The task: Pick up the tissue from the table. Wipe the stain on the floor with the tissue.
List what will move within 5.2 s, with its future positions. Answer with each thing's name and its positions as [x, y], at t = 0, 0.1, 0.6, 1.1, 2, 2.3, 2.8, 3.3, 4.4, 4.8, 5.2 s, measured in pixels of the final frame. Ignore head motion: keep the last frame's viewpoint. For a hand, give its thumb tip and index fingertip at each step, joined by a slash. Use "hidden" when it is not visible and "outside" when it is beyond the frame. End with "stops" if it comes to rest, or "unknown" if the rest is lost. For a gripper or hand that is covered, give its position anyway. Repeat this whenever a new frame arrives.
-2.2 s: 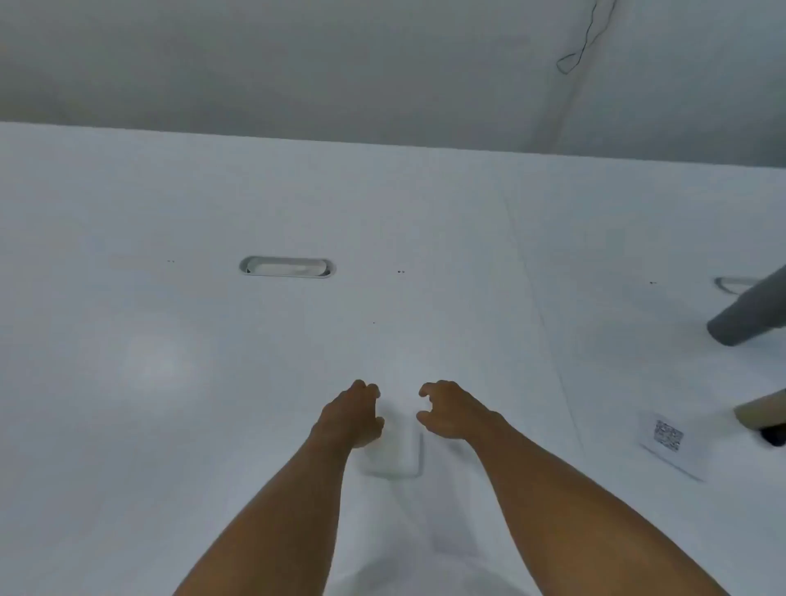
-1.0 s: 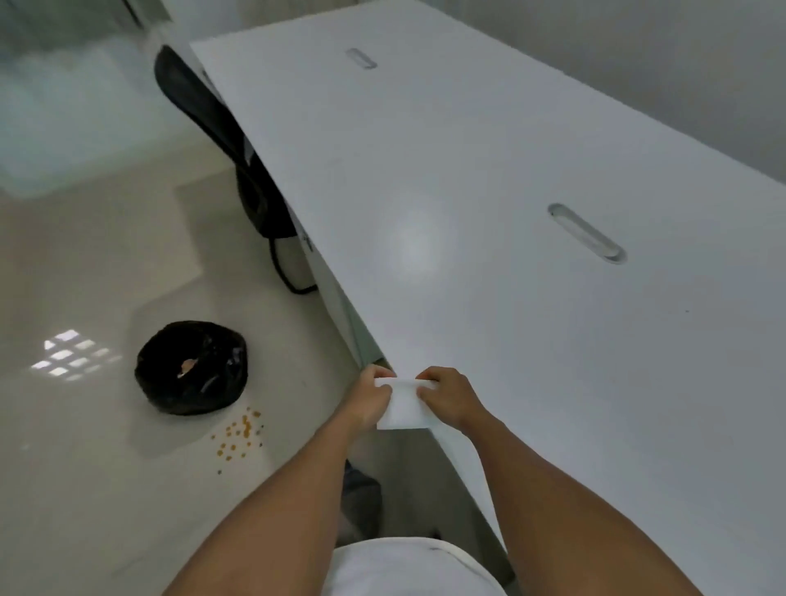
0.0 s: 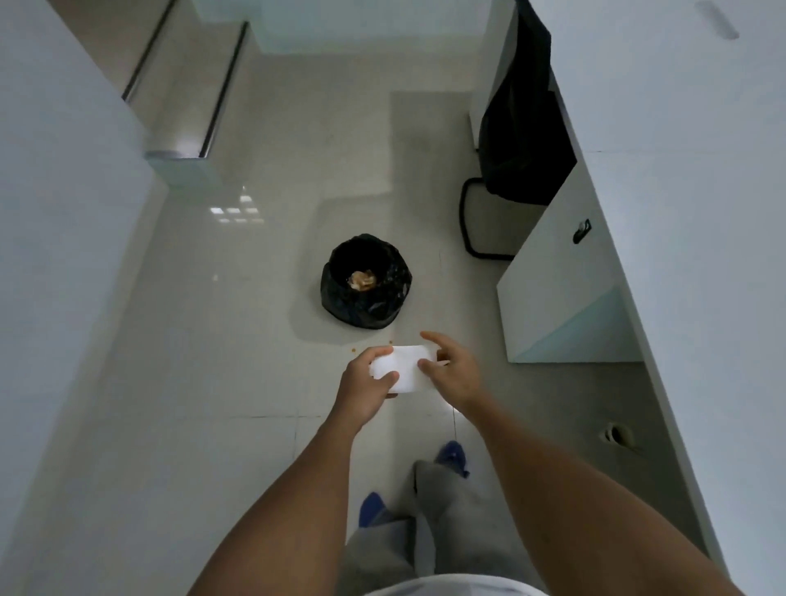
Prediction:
white paper tissue: [407, 367] [401, 357] [386, 354] [384, 350] [386, 343] [386, 344] [394, 349] [389, 349] [387, 371] [383, 378] [372, 381]
left hand: [394, 376]/[393, 351] [393, 366]/[390, 342] [381, 362]/[376, 347] [379, 354]/[376, 342] [383, 350]/[381, 334] [360, 360]/[346, 343] [355, 393]/[339, 361] [356, 394]/[338, 364] [355, 393]/[337, 367] [355, 399]/[337, 368] [354, 400]/[336, 368]
right hand: [423, 360]/[421, 333] [416, 353]/[409, 335] [393, 353]/[391, 343] [391, 350]/[389, 343] [384, 351]/[387, 337] [380, 351]/[383, 336] [386, 358]/[391, 342] [382, 356]/[385, 341] [383, 377]/[390, 362] [374, 393]/[379, 373] [367, 401]/[366, 379]

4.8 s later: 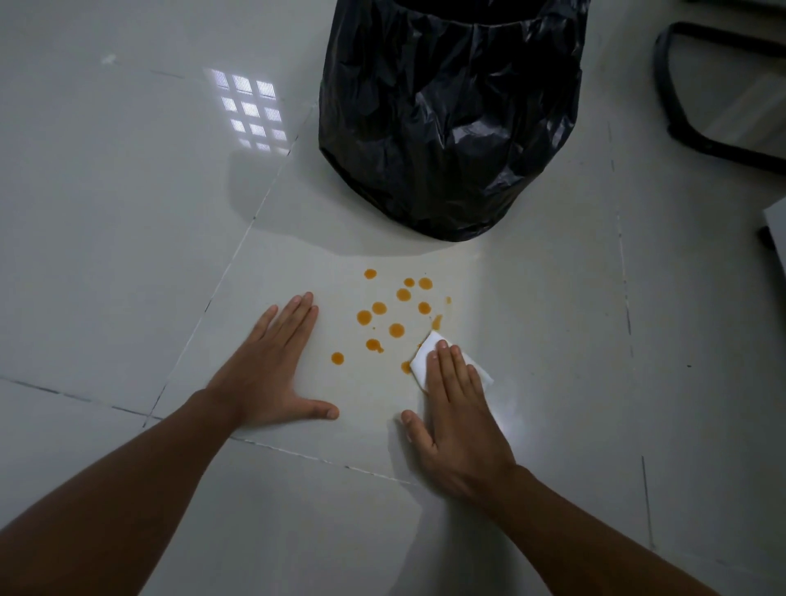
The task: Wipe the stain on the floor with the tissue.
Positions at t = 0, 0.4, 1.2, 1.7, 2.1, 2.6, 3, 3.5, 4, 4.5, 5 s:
white paper tissue: [445, 365] [410, 368] [404, 365] [380, 343] [380, 342] [371, 341] [350, 350] [431, 357] [451, 297] [420, 272] [394, 265]
right hand: [405, 408]/[433, 349] [378, 426]/[390, 355] [376, 419]/[388, 353] [350, 403]/[362, 330] [329, 393]/[344, 322] [332, 387]/[356, 320] [323, 388]/[320, 339] [418, 398]/[413, 349] [411, 330]/[438, 280] [376, 303]/[401, 254] [355, 296]/[373, 252]

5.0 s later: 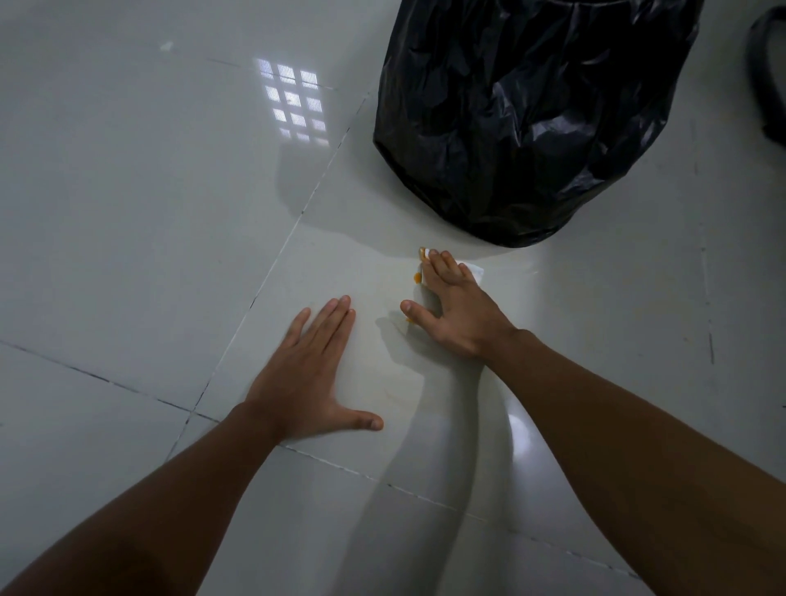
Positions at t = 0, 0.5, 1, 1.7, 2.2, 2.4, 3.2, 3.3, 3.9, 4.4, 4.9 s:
white paper tissue: [448, 272] [389, 315] [394, 375] [529, 402] [534, 321] [521, 306] [473, 317] [470, 317] [457, 318] [420, 343] [421, 406]
left hand: [384, 420]/[349, 309] [383, 421]/[340, 305] [379, 431]/[346, 308] [384, 429]/[348, 309] [384, 428]/[348, 309] [382, 426]/[347, 312] [383, 423]/[347, 311] [383, 424]/[349, 312] [382, 425]/[347, 313] [380, 436]/[349, 311] [378, 439]/[348, 314]
right hand: [406, 303]/[425, 256] [383, 352]/[362, 308] [412, 419]/[370, 387] [529, 435]/[505, 397] [516, 328]/[510, 296] [497, 313]/[500, 280] [442, 346]/[450, 294] [460, 342]/[466, 293] [435, 361]/[446, 300] [405, 392]/[404, 325] [413, 460]/[398, 399]

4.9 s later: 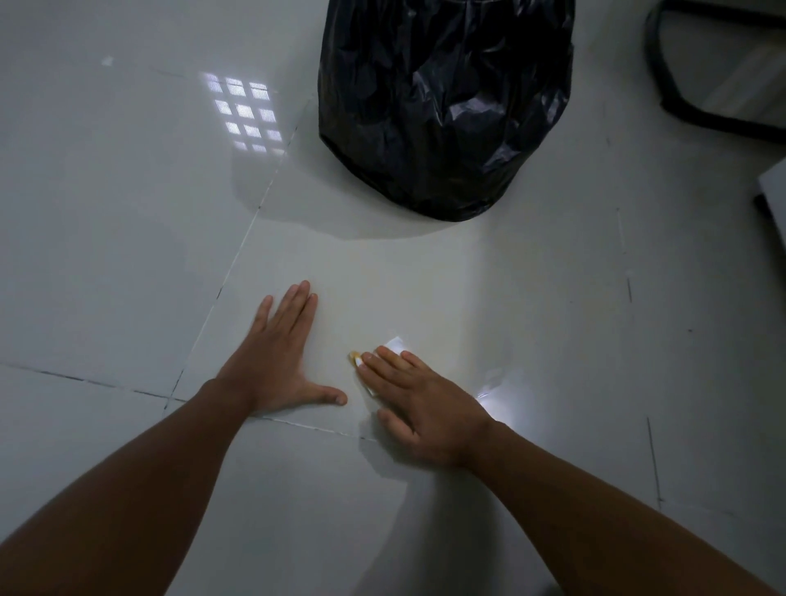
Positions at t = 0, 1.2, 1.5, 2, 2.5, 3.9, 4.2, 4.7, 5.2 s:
white paper tissue: [383, 362] [494, 315] [533, 292] [403, 230] [373, 252] [512, 347] [437, 379] [457, 321] [470, 309]
right hand: [380, 410]/[362, 360] [448, 349]/[484, 300] [481, 305]/[526, 276] [381, 253]/[393, 217] [368, 282]/[358, 249] [509, 397]/[503, 347] [445, 441]/[427, 385] [451, 368]/[449, 319] [445, 353]/[459, 302]

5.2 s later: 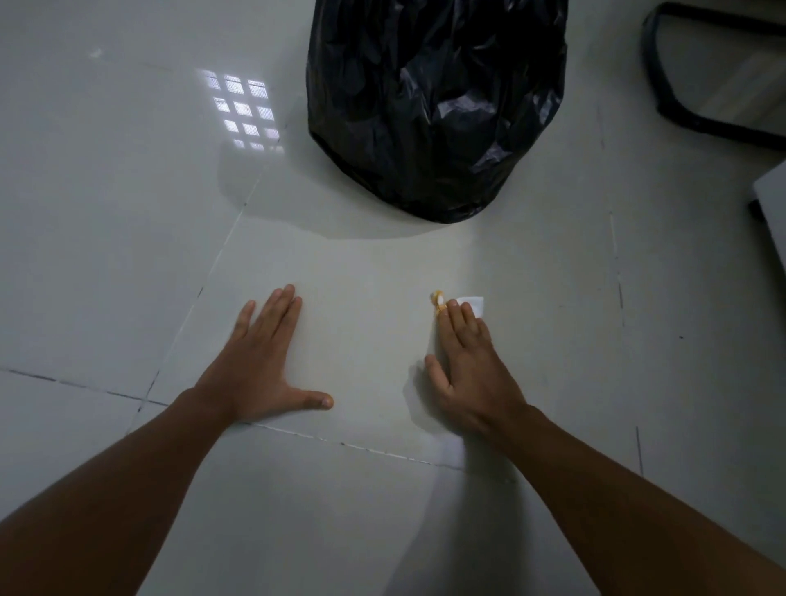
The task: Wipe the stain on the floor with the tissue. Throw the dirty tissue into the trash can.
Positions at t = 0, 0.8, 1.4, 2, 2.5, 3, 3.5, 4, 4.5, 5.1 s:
white paper tissue: [457, 312] [401, 308] [454, 281] [398, 320] [387, 341] [452, 318] [407, 348] [484, 210] [555, 12] outside
left hand: [334, 398]/[295, 295] [333, 399]/[295, 297] [333, 398]/[297, 301] [331, 397]/[295, 300] [333, 396]/[295, 297] [334, 394]/[294, 292] [333, 369]/[302, 287] [370, 212]/[357, 183] [456, 10]/outside [456, 21]/outside
right hand: [430, 356]/[445, 304] [378, 352]/[391, 308] [440, 310]/[445, 282] [409, 337]/[411, 301] [399, 343]/[391, 342] [467, 326]/[454, 328] [416, 354]/[404, 344] [478, 197]/[469, 192] outside outside

